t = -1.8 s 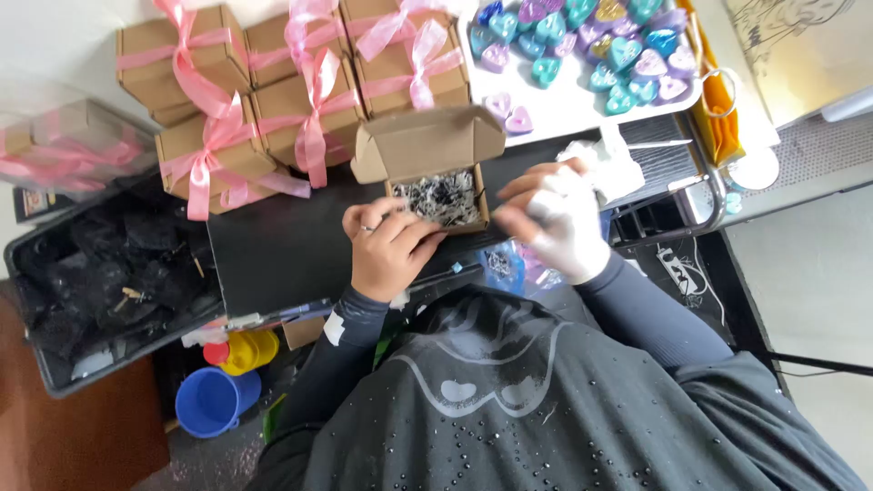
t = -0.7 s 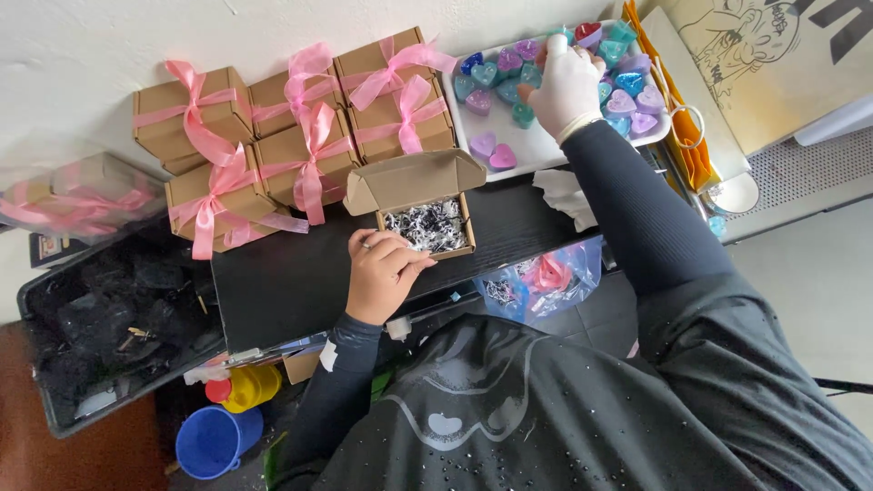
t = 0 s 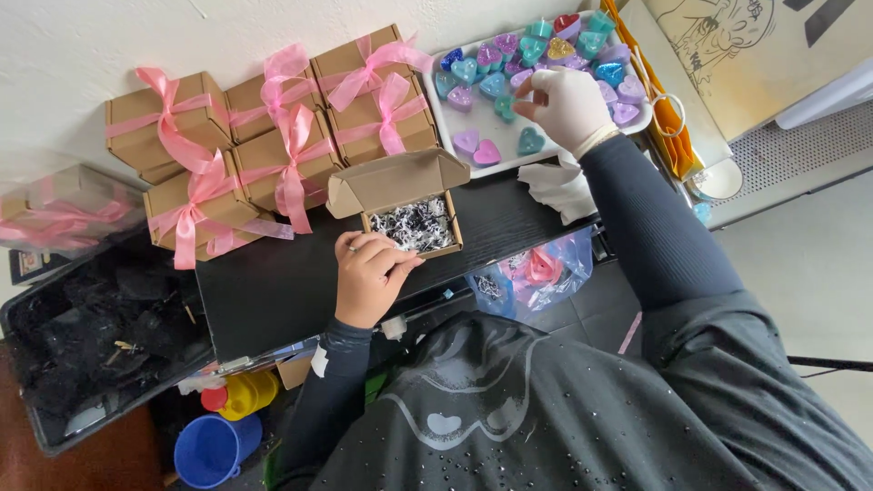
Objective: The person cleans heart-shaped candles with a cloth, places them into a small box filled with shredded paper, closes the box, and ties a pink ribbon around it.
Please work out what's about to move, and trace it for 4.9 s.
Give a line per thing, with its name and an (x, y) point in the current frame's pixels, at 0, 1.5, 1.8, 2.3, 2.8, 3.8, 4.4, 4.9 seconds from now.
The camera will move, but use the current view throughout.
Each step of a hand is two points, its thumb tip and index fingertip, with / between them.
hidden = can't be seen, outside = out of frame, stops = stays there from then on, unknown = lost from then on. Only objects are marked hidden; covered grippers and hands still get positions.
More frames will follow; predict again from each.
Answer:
purple glitter heart candle: (488, 55) (488, 55) (494, 61) (514, 187) (516, 219) (505, 219) stops
teal heart candle: (576, 130) (576, 130) (576, 130) (576, 130) (576, 130) (576, 130) (576, 136) (568, 221)
right hand: (516, 110)/(523, 98) (496, 90)/(502, 57) (488, 81)/(491, 47) (526, 204)/(502, 171) (549, 236)/(507, 229) (493, 204)/(511, 175) (588, 132)/(591, 133) (586, 216)/(592, 218)

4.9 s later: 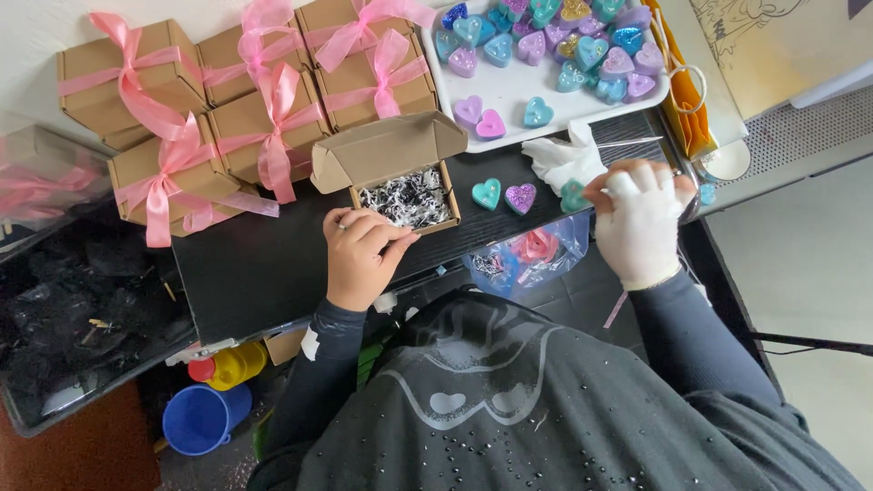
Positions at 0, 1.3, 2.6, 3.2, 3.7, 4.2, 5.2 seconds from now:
white cloth: (563, 158) (592, 167) (441, 243) (412, 296) (394, 300) (435, 269) (429, 296)
teal heart candle: (487, 194) (482, 188) (450, 263) (462, 250) (472, 277) (483, 273) hidden
teal heart candle: (574, 196) (522, 192) stops
left hand: (416, 238)/(403, 234) (481, 201)/(472, 168) (439, 285)/(466, 239) (471, 275)/(455, 241) (483, 292)/(468, 260) (488, 296)/(469, 247) (468, 284)/(460, 277)
right hand: (592, 191)/(599, 193) (568, 191)/(571, 172) (515, 216)/(499, 198) (477, 289)/(467, 287) (497, 264)/(471, 248) (496, 282)/(484, 253) (481, 289)/(465, 258)

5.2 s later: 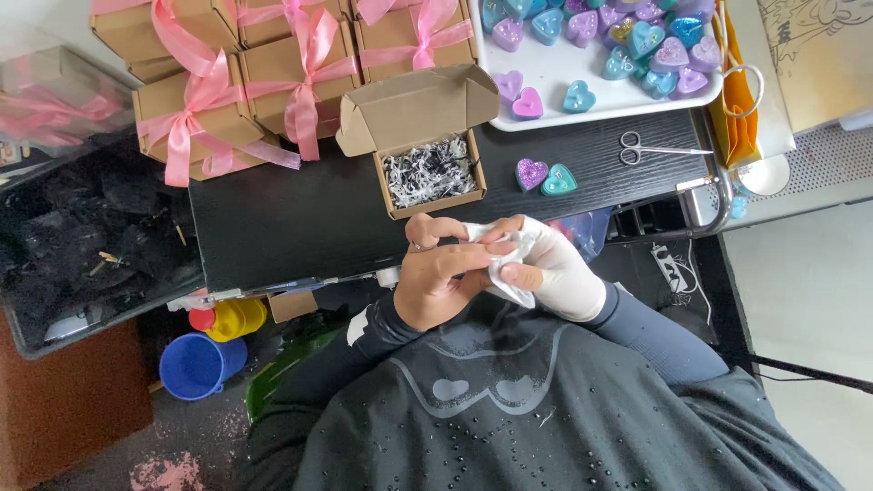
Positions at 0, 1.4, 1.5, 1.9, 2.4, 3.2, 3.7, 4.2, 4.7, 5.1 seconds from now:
white cloth: (507, 259) (562, 237) (580, 238) (555, 188) (551, 162) (557, 209) (521, 250) (514, 239) (512, 217) (515, 257)
purple glitter heart candle: (531, 173) (531, 173) (531, 173) (531, 173) (532, 161) (488, 263) (487, 269) (490, 247) (468, 240) (494, 255)
left hand: (493, 266)/(490, 256) (449, 173)/(405, 160) (450, 173)/(403, 155) (426, 195)/(413, 148) (430, 197)/(407, 167) (473, 273)/(486, 258) (476, 280)/(481, 262) (489, 278)/(479, 228) (483, 270)/(464, 228) (503, 272)/(496, 236)
right hand: (505, 273)/(491, 239) (560, 240)/(559, 233) (568, 230)/(578, 234) (528, 202)/(554, 144) (519, 185)/(546, 152) (564, 223)/(582, 180) (504, 303)/(496, 257) (519, 234)/(489, 223) (520, 234)/(509, 220) (526, 251)/(485, 242)

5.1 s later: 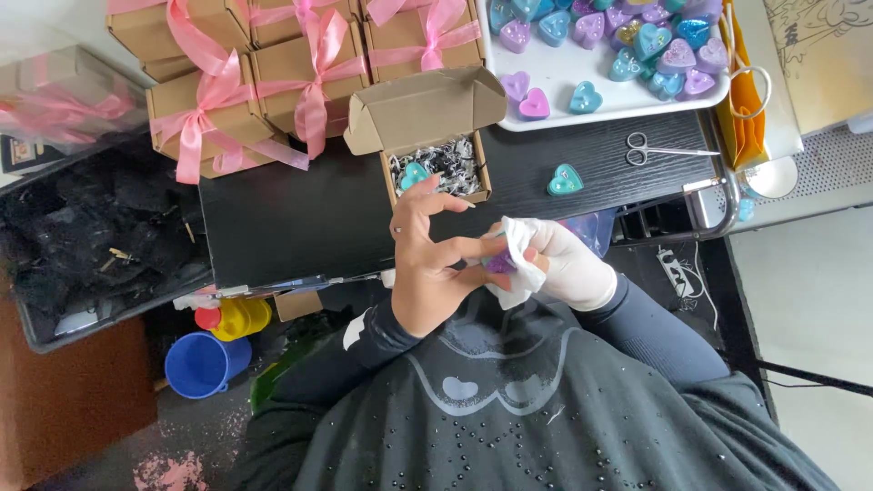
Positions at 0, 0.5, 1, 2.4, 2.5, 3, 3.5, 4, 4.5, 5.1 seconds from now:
white cloth: (520, 262) (560, 279) (524, 271) (543, 220) (572, 225) (562, 220) (531, 244) (503, 267) (498, 284) (491, 261)
purple glitter heart candle: (499, 259) (461, 226) (486, 249) (435, 162) stops
teal heart candle: (565, 180) (565, 180) (565, 180) (565, 180) (565, 180) (555, 186) (482, 248) hidden hidden hidden
left hand: (507, 277)/(501, 240) (458, 245)/(460, 213) (480, 273)/(470, 231) (402, 210)/(394, 204) (401, 213)/(392, 208) (491, 245)/(493, 232) (476, 259)/(493, 229) (492, 274)/(495, 260) (477, 269)/(500, 245) (491, 266)/(493, 244)
right hand: (531, 256)/(490, 246) (532, 291)/(537, 281) (495, 290)/(480, 224) (517, 227)/(527, 192) (543, 224)/(571, 187) (540, 206)/(568, 178) (509, 288)/(499, 218) (491, 256)/(495, 247) (495, 298)/(474, 258) (476, 290)/(484, 228)

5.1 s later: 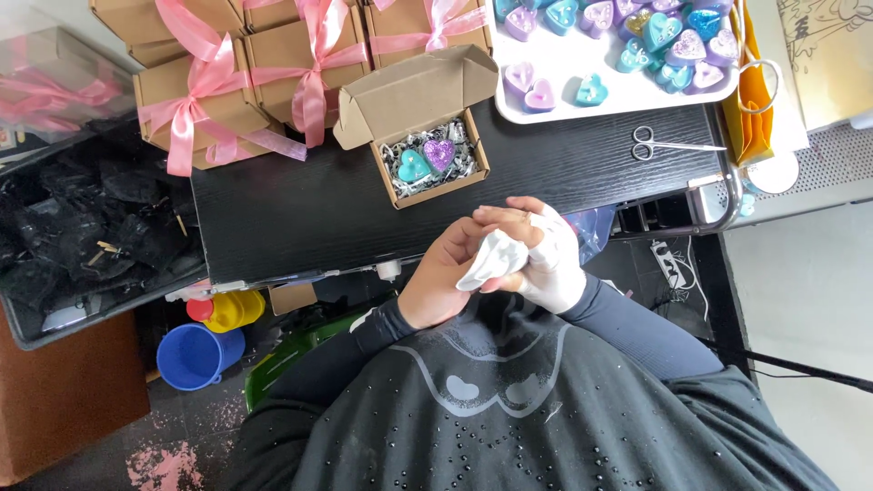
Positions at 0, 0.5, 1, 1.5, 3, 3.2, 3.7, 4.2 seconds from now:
small cardboard box with shredded paper: (428, 155) (428, 155) (428, 155) (428, 155) (428, 155) (428, 155) (428, 155) (465, 175)
white cloth: (494, 259) (535, 233) (516, 255) (498, 248) (633, 157) stops
purple glitter heart candle: (439, 154) (439, 154) (439, 154) (439, 154) (439, 154) (439, 154) (439, 154) (477, 184)
teal heart candle: hidden (489, 226) (492, 241) (480, 225) (474, 239) (475, 243) (473, 207) (504, 234)
left hand: (492, 263)/(494, 241) (471, 234)/(491, 197) (491, 254)/(497, 228) (458, 214)/(508, 223) (440, 219)/(499, 244) (439, 224)/(500, 246) (436, 195)/(433, 172) (477, 204)/(482, 162)
right hand: (477, 288)/(486, 224) (558, 218)/(528, 198) (492, 252)/(504, 220) (484, 238)/(494, 211) (524, 226)/(513, 178) (488, 265)/(457, 221) (471, 244)/(458, 193) (501, 264)/(490, 217)

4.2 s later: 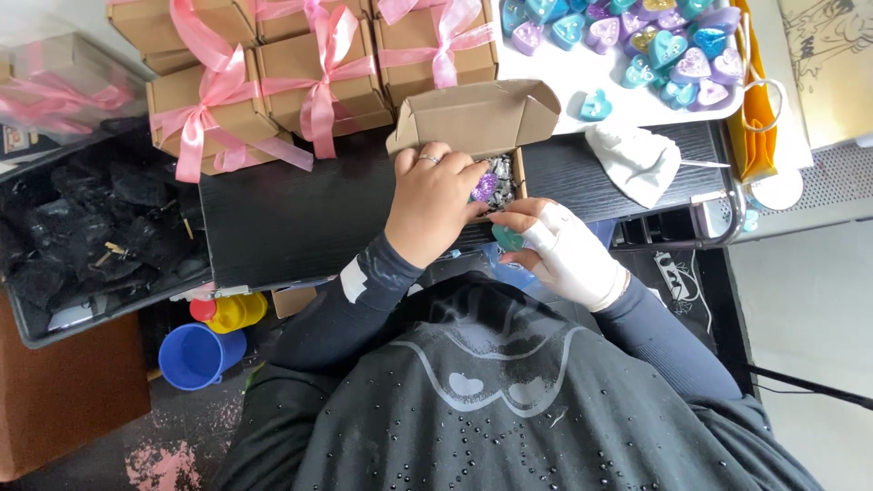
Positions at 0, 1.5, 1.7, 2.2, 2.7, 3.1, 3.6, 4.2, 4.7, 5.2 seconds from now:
small cardboard box with shredded paper: (471, 177) (470, 183) (471, 184) (471, 185) (473, 186) (473, 187) (474, 188) (472, 191) (489, 215) (503, 231)
teal heart candle: (418, 170) (418, 170) (418, 170) (418, 170) (418, 170) (418, 170) (418, 170) (454, 205) hidden hidden
teal heart candle: (507, 236) (495, 192) (497, 194) (491, 193) (493, 193) (496, 194) (495, 194) (495, 199) hidden hidden
left hand: (482, 207)/(488, 166) (436, 190)/(417, 171) (465, 228)/(438, 164) (466, 235)/(443, 162) (466, 233)/(447, 166) (469, 233)/(454, 173) (467, 234)/(440, 159) (461, 237)/(420, 160) (461, 232)/(445, 197) (491, 255)/(442, 188)
right hand: (503, 266)/(494, 219) (501, 216)/(505, 169) (495, 218)/(503, 175) (490, 212)/(499, 181) (491, 211)/(501, 181) (502, 213)/(507, 175) (505, 210)/(550, 161) (489, 235)/(526, 160) (498, 252)/(551, 199) (521, 270)/(538, 207)

